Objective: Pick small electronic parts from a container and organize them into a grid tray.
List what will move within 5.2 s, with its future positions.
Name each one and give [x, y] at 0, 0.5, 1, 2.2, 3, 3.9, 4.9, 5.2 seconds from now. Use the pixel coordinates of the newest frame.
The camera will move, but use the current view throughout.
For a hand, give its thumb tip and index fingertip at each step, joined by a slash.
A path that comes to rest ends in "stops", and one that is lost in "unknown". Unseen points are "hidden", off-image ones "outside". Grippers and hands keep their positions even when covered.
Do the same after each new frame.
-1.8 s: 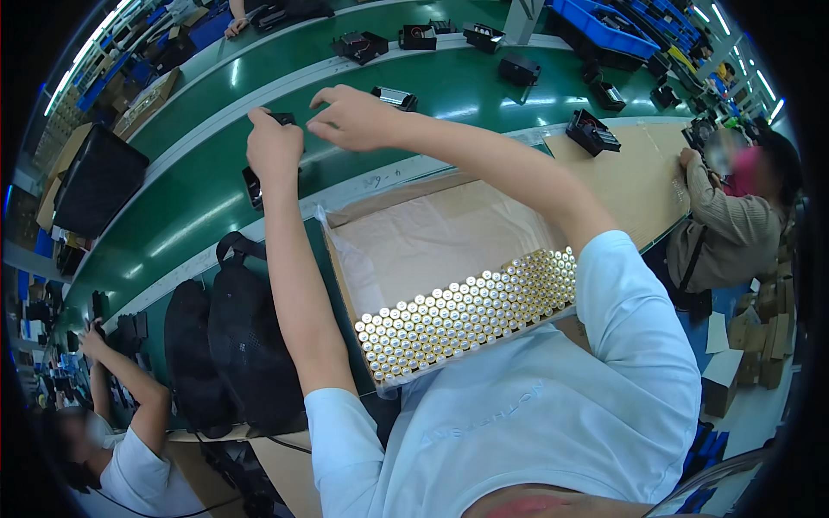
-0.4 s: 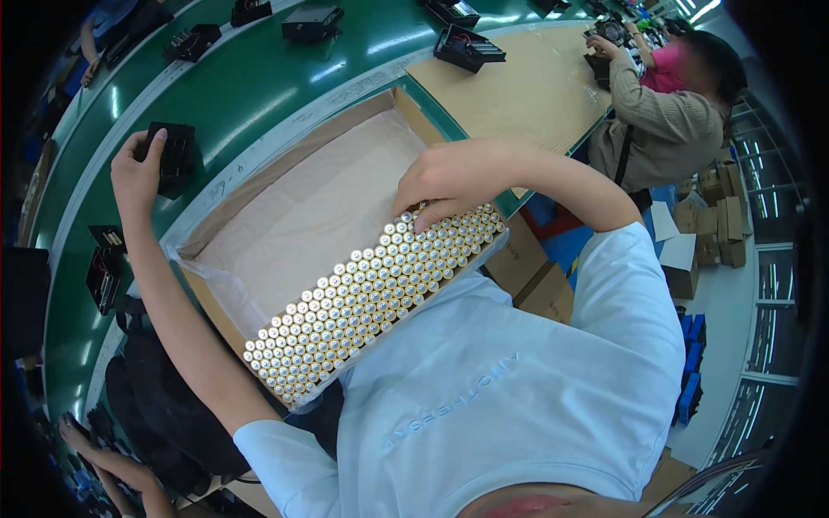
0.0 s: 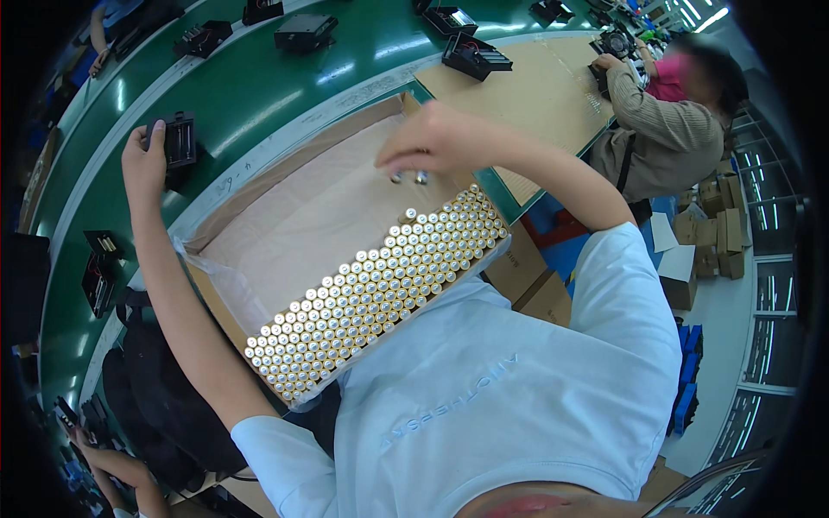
black plastic battery case: [177, 149] [174, 155] [153, 159] [151, 172] [110, 213] [71, 307] stops
black plastic battery case: [304, 32] [304, 32] [304, 32] [304, 32] [304, 32] [151, 127] [163, 153] [157, 154]
black plastic battery case: [447, 19] [447, 19] [447, 19] [447, 19] [447, 19] [447, 19] [250, 111] [317, 101]
bunch of gold batteries: [409, 176] [115, 159] [86, 199] [140, 158] [100, 201] hidden [81, 272] [81, 272]
gold battery: [411, 215] [411, 215] [411, 215] [411, 206] [133, 169] hidden hidden hidden
left hand: [160, 125]/[158, 131] [157, 122]/[161, 122] [150, 123]/[159, 122] [142, 147]/[127, 153] [132, 168]/[117, 168] [117, 181]/[96, 170] [146, 151]/[150, 143] [137, 156]/[144, 145]
right hand: [392, 168]/[386, 165] [177, 114]/[183, 102] [157, 126]/[163, 114] [417, 199]/[397, 197] [127, 165]/[132, 157] [145, 153]/[140, 124] [287, 119]/[279, 110] [361, 111]/[349, 104]

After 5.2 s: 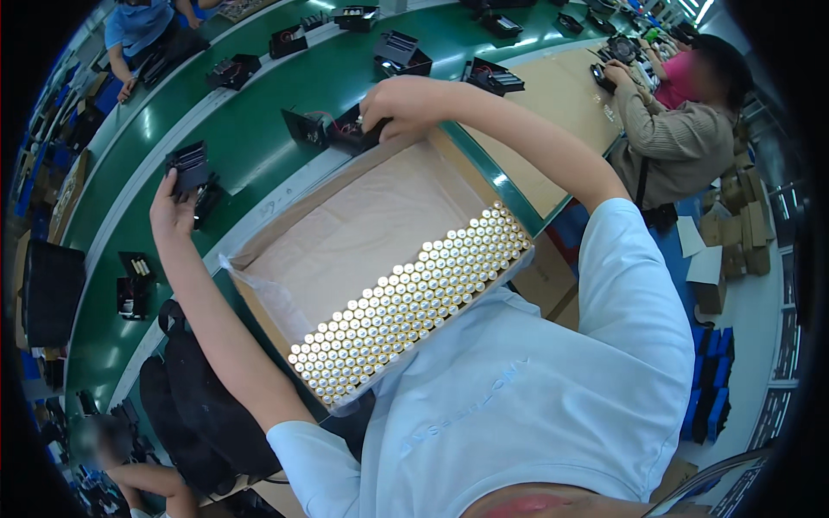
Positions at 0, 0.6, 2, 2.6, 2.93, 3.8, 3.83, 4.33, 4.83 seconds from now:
black plastic battery case: [194, 179] [195, 188] [192, 176] [203, 169] [227, 166] [217, 165] [219, 163] [204, 178] hidden
black plastic battery case: [350, 129] [388, 112] stops
black plastic battery case: [402, 57] [383, 65] [425, 87] stops
black plastic battery case: [499, 23] [499, 23] [499, 23] [499, 23] [499, 23] [499, 23] [499, 23] [499, 23] [339, 66]
bunch of gold batteries: hidden hidden [443, 241] [391, 185] [238, 135] [219, 159] [221, 157] [204, 169] hidden
left hand: [174, 180]/[181, 170] [177, 171]/[183, 171] [181, 165]/[180, 166] [184, 166]/[182, 165] [194, 148]/[201, 145] [195, 157]/[182, 161] [200, 156]/[183, 158] [201, 170]/[175, 167] [167, 195]/[145, 193]
right hand: [389, 137]/[377, 131] [418, 75]/[414, 69] [453, 246]/[430, 246] [381, 185]/[375, 183] [220, 136]/[228, 135] [195, 148]/[187, 140] [191, 142]/[184, 133] [188, 156]/[196, 159] [320, 54]/[321, 58]

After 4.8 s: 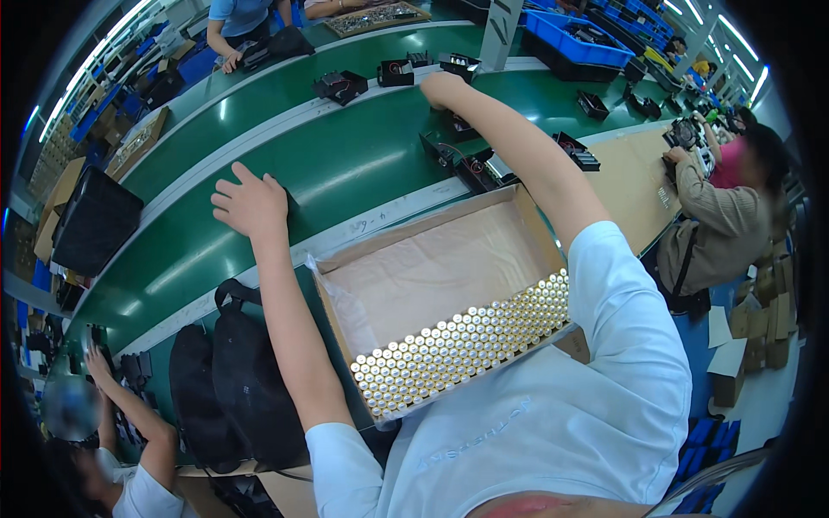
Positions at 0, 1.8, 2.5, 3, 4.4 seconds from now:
black plastic battery case: [456, 122] hidden [307, 180] [323, 185] [306, 180]
bunch of gold batteries: hidden [481, 312] [442, 230] [323, 164] [308, 173]
right hand: [424, 98]/[424, 102] [493, 316]/[470, 312] [436, 224]/[426, 215] [317, 143]/[331, 145] [316, 157]/[314, 156]

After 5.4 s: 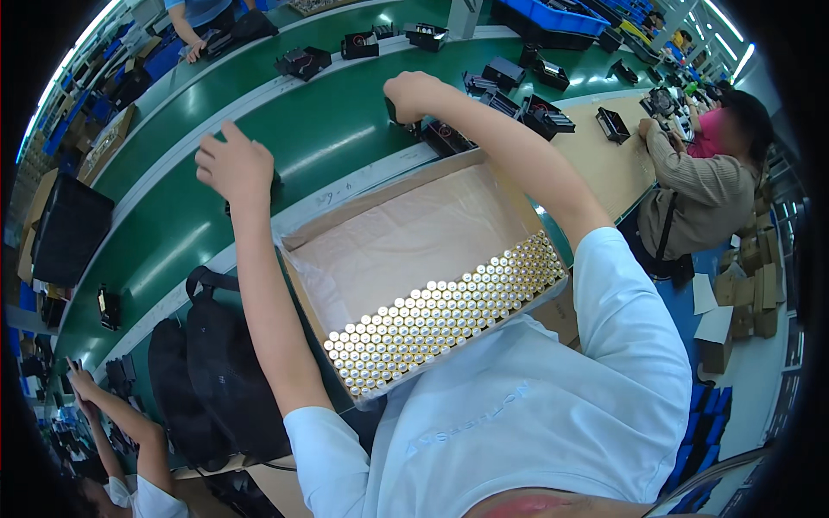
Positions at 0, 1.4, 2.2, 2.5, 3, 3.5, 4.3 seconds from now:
black plastic battery case: [440, 135] [315, 167] [283, 168] [266, 165] [231, 181] [229, 172] [191, 215]
black plastic battery case: [504, 74] [504, 74] [504, 74] [504, 74] [504, 74] [504, 74] [281, 157]
bunch of gold batteries: hidden [423, 288] [292, 138] [279, 138] [251, 152] [246, 146] hidden
left hand: [249, 144]/[230, 127] [288, 131]/[270, 124] [282, 122]/[279, 115] [270, 121]/[273, 121] [254, 140]/[234, 145] [260, 140]/[232, 137] [225, 156]/[204, 139]
right hand: [398, 115]/[397, 100] [432, 298]/[416, 291] [295, 119]/[294, 114] [278, 122]/[279, 113] [273, 150]/[254, 134] [244, 125]/[239, 114] [308, 150]/[299, 127]

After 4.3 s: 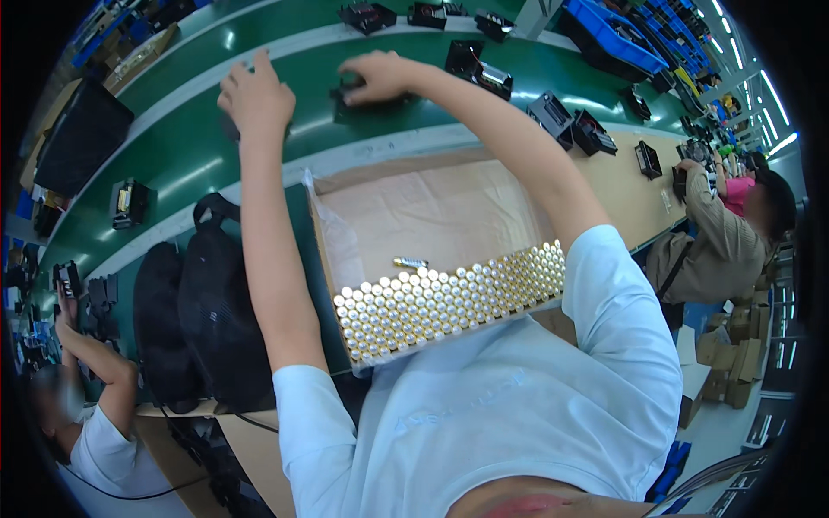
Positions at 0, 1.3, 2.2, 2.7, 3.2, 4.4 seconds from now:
black plastic battery case: [233, 126] [135, 180] stops
black plastic battery case: [350, 91] [337, 90] [278, 97] [271, 89] [116, 206] [116, 206]
black plastic battery case: [482, 75] [482, 75] [482, 75] [482, 75] [331, 98] [314, 101]
bunch of gold batteries: hidden [379, 206] [292, 80] [280, 78] hidden [115, 189]
left hand: [268, 86]/[251, 64] [327, 78]/[325, 71] [296, 72]/[293, 70] [287, 84]/[260, 76] [244, 104]/[226, 83] [302, 91]/[294, 81]
right hand: [354, 102]/[350, 77] [384, 193]/[382, 196] [313, 89]/[309, 80] [287, 73]/[292, 65] [350, 119]/[348, 110] [367, 303]/[352, 292]

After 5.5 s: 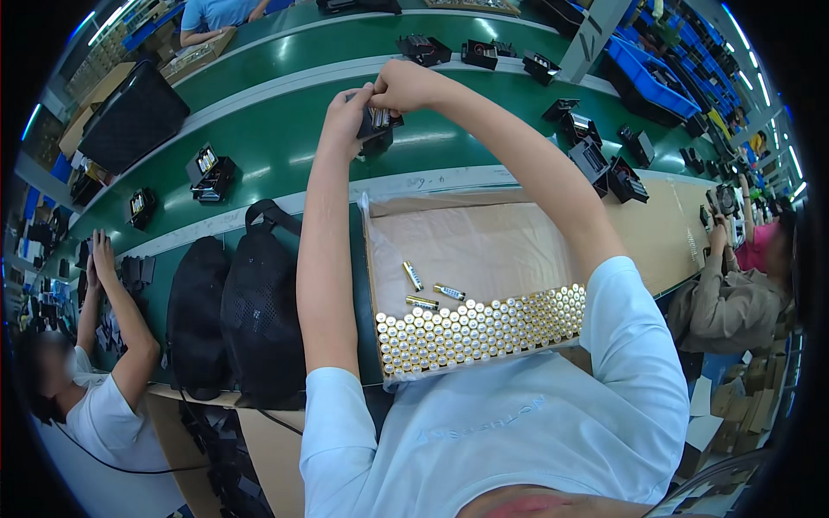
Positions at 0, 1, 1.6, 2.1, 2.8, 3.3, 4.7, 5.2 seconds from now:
black plastic battery case: [376, 127] [365, 114] [378, 132] [282, 165] stops
black plastic battery case: [576, 126] [576, 126] [549, 124] [445, 135] [431, 133] [402, 152] [390, 132] [388, 125]
bunch of gold batteries: [378, 115] [356, 107] [355, 127] hidden hidden hidden hidden hidden
gold battery: [449, 291] [449, 291] [449, 291] [449, 291] [411, 106] hidden [379, 99] hidden
gold battery: [412, 276] [412, 276] [412, 276] [412, 276] [412, 276] [412, 276] [389, 108] hidden
gold battery: [422, 302] [422, 302] [422, 302] [422, 302] [422, 302] [422, 302] [412, 282] [386, 106]
left hand: [369, 91]/[367, 92] [365, 112]/[341, 92] [333, 107]/[307, 91] [400, 139]/[403, 118] [396, 107]/[383, 92] [390, 97]/[388, 96] [385, 98]/[368, 89] [368, 102]/[349, 88]
right hand: [378, 101]/[387, 109] [366, 99]/[364, 94] [497, 108]/[495, 107] [429, 172]/[417, 168] [410, 97]/[416, 92] [394, 129]/[396, 114] [415, 286]/[402, 282] [386, 99]/[387, 93]

